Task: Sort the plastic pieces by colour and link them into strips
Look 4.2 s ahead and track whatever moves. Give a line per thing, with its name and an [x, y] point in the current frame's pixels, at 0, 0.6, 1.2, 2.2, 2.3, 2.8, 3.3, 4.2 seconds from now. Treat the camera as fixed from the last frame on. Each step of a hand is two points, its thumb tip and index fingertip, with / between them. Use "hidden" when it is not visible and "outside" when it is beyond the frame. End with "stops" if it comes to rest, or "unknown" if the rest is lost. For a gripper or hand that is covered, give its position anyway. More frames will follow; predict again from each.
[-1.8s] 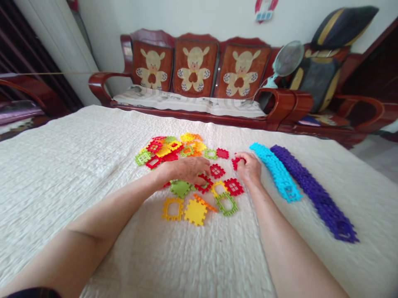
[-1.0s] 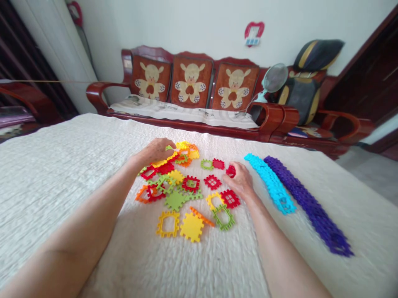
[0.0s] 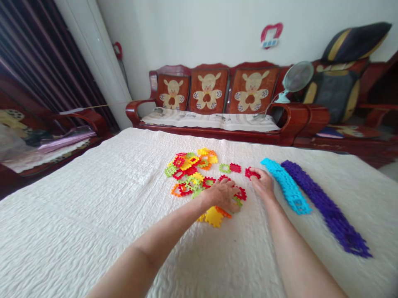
red triangular plastic piece: [251, 173] [251, 173] [252, 174] [239, 168] [242, 166] [256, 165] [251, 168] [249, 166]
red square plastic frame: [241, 194] [234, 182] stops
pile of mixed-colour plastic pieces: [198, 180] [198, 179] [207, 185] stops
left hand: [240, 211]/[241, 195] [184, 153]/[184, 155] [187, 154]/[190, 157] [188, 157]/[189, 159] stops
right hand: [254, 176]/[250, 170] [254, 176]/[249, 170] [256, 178]/[253, 171] [240, 171]/[236, 165] [246, 169]/[241, 165] [257, 167]/[256, 165] [255, 176]/[254, 163] [255, 171]/[251, 169]

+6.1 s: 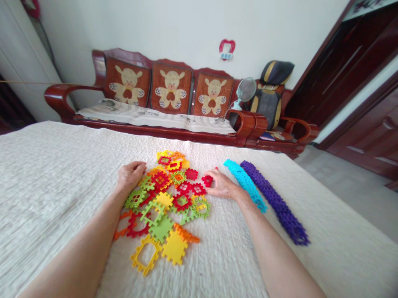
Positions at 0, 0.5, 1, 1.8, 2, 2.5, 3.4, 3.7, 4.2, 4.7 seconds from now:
red triangular plastic piece: [207, 180] [210, 160] stops
red triangular plastic piece: [211, 177] [211, 177] [211, 177] [214, 171] [214, 171] [213, 172] [210, 158] [211, 160] [214, 164] [214, 164]
right hand: [208, 190]/[203, 178] [208, 163]/[211, 159] [213, 162]/[218, 159] [214, 177]/[213, 174] [209, 176]/[216, 171] [210, 179]/[213, 174] [206, 164]/[212, 157] [205, 164]/[214, 160] [203, 167]/[209, 158] [203, 185]/[202, 179]

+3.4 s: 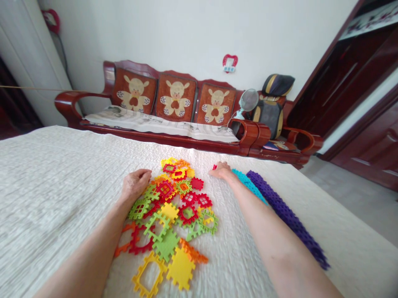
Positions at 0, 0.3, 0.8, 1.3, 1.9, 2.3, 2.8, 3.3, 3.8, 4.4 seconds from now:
red square plastic frame: [203, 200] [203, 200] [203, 200] [203, 200] [205, 198] [209, 198] [213, 195] [219, 195] [219, 195] [222, 174]
right hand: [210, 173]/[217, 166] [210, 173]/[219, 169] [209, 176]/[214, 166] [209, 195]/[208, 189] [205, 199]/[206, 195] [211, 196]/[210, 194] [217, 193]/[216, 192] [221, 200]/[220, 185] [218, 199]/[219, 188] [218, 176]/[225, 170]

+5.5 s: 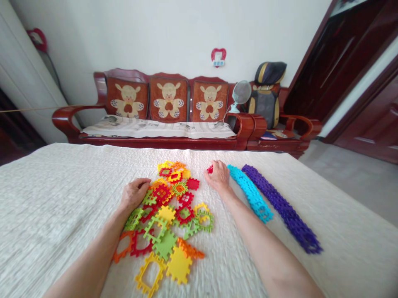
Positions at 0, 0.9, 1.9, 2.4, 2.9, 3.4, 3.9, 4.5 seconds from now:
solid red square plastic piece: [193, 184] [192, 185] [206, 184] [216, 172] [212, 175] [216, 175] [216, 175] hidden
red square plastic frame: [165, 172] [165, 172] [165, 172] [165, 172] [165, 172] [165, 172] [165, 168] [212, 178]
right hand: [207, 170]/[211, 163] [196, 191]/[190, 183] [207, 188]/[203, 182] [219, 177]/[216, 168] [212, 181]/[207, 172] [171, 175]/[169, 169] [166, 173]/[164, 164] [212, 185]/[211, 174]

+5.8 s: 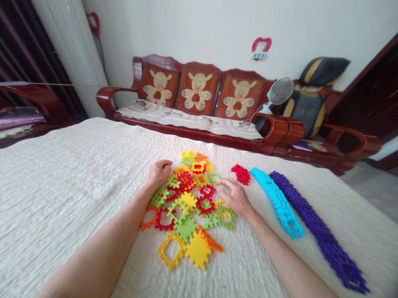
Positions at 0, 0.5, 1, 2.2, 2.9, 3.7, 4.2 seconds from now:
red square window piece: [207, 190] [207, 191] [213, 187] [235, 193] [243, 179] [239, 177] [245, 178]
right hand: [221, 189]/[217, 184] [210, 193]/[213, 189] [219, 188]/[222, 190] [233, 198]/[228, 188] [244, 185]/[237, 174] [240, 185]/[229, 175] [203, 172]/[201, 163]

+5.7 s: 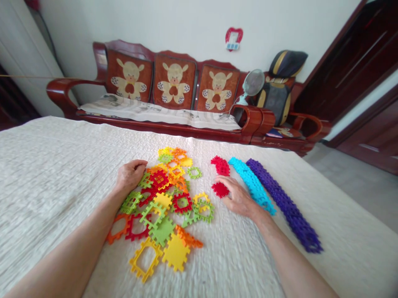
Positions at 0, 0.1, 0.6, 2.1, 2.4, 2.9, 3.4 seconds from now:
solid red square plastic piece: [220, 190] [221, 190] [225, 172] stops
red square window piece: [159, 179] [159, 179] [159, 179] [160, 175] [163, 166] [222, 191] [221, 192]
right hand: [229, 197]/[216, 182] [228, 197]/[215, 184] [228, 180]/[224, 168] [159, 179]/[157, 166] [169, 167]/[165, 165] [229, 198]/[224, 192] [224, 198]/[219, 185]

